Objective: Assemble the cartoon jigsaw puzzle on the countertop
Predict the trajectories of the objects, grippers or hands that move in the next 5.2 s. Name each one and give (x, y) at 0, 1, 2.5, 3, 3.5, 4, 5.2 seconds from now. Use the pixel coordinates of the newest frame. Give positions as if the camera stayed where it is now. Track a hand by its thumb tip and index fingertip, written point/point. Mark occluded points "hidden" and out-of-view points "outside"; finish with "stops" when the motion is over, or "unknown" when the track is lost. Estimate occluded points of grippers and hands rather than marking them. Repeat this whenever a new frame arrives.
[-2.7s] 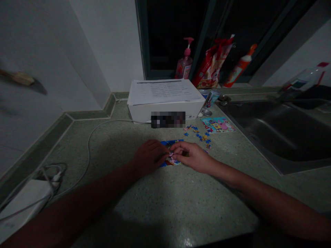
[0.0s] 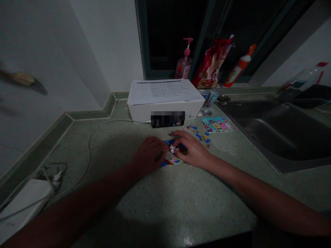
left hand: (166, 151)/(169, 151) (170, 159)/(172, 158) (171, 160)/(173, 158) (171, 161)/(174, 159) (170, 163)/(174, 159) (167, 155)/(173, 156) (153, 137)/(156, 139)
right hand: (177, 152)/(173, 148) (179, 149)/(175, 149) (186, 144)/(183, 144) (187, 144)/(183, 144) (189, 141)/(185, 140) (195, 135)/(191, 134) (202, 130)/(201, 130)

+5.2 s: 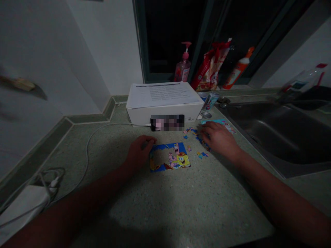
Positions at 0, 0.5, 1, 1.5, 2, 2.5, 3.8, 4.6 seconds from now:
right hand: (202, 133)/(201, 133) (196, 135)/(193, 134) (189, 136)/(184, 133) (193, 135)/(187, 132) (188, 134)/(184, 132) (189, 134)/(185, 133) (193, 137)/(187, 136) (192, 138)/(189, 136)

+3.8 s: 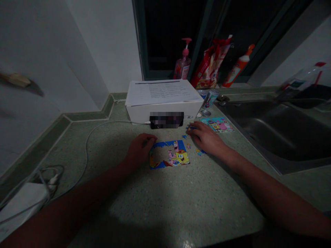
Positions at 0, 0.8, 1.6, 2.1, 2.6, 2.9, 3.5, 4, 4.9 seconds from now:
pink and blue jigsaw piece: (188, 130) (189, 129) (189, 129) (189, 132) (187, 137) (184, 141) (178, 147) (178, 147) (174, 151)
right hand: (192, 135)/(187, 133) (191, 135)/(188, 133) (191, 135)/(189, 135) (192, 136)/(191, 138) (191, 137)/(190, 139) (186, 141)/(186, 142) (180, 147)/(181, 149) (180, 147)/(180, 149) (176, 150)/(175, 152)

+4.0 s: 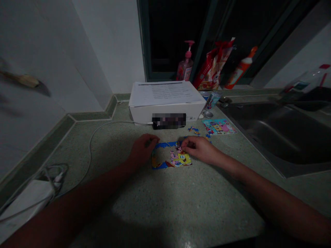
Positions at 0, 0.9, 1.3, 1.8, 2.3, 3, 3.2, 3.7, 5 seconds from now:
pink and blue jigsaw piece: (180, 148) (176, 152) stops
right hand: (182, 148)/(182, 150) (178, 151)/(177, 153) (178, 152)/(176, 154) (178, 150)/(177, 154) (178, 153)/(177, 156) (178, 153)/(176, 157) (177, 154)/(175, 157) (177, 155)/(173, 157) (180, 152)/(178, 155)

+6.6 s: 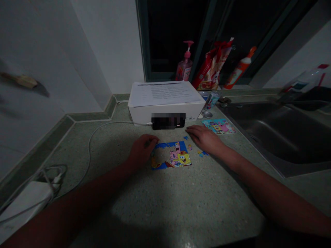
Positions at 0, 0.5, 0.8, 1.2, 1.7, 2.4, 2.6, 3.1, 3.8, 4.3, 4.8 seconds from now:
right hand: (191, 134)/(184, 132) (194, 135)/(187, 136) (195, 136)/(187, 136) (196, 135)/(190, 134) (199, 134)/(191, 132) (197, 135)/(193, 134) (197, 135)/(192, 134) (200, 133)/(193, 134) (196, 135)/(193, 135) (199, 134)/(194, 134) (204, 131)/(199, 131)

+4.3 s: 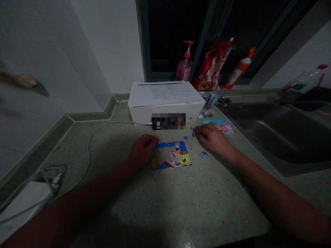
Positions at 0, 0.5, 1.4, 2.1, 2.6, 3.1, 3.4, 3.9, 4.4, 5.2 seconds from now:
blue patterned jigsaw piece: (192, 128) (192, 128) (192, 128) (193, 128) (194, 129) (189, 136) (176, 146) (170, 154) stops
left hand: (155, 140)/(158, 142) (155, 140)/(157, 142) (155, 140)/(158, 142) (155, 140)/(158, 142) (155, 140)/(157, 142) (156, 141)/(158, 142) (163, 149)/(165, 147) (170, 159)/(170, 157) (168, 156)/(170, 155) (170, 157)/(168, 153)
right hand: (198, 134)/(194, 134) (204, 131)/(199, 131) (194, 129)/(193, 128) (194, 129)/(192, 128) (196, 130)/(194, 130) (192, 135)/(190, 136) (179, 147)/(178, 146) (172, 156)/(173, 156) (174, 155)/(170, 152) (175, 155)/(171, 151)

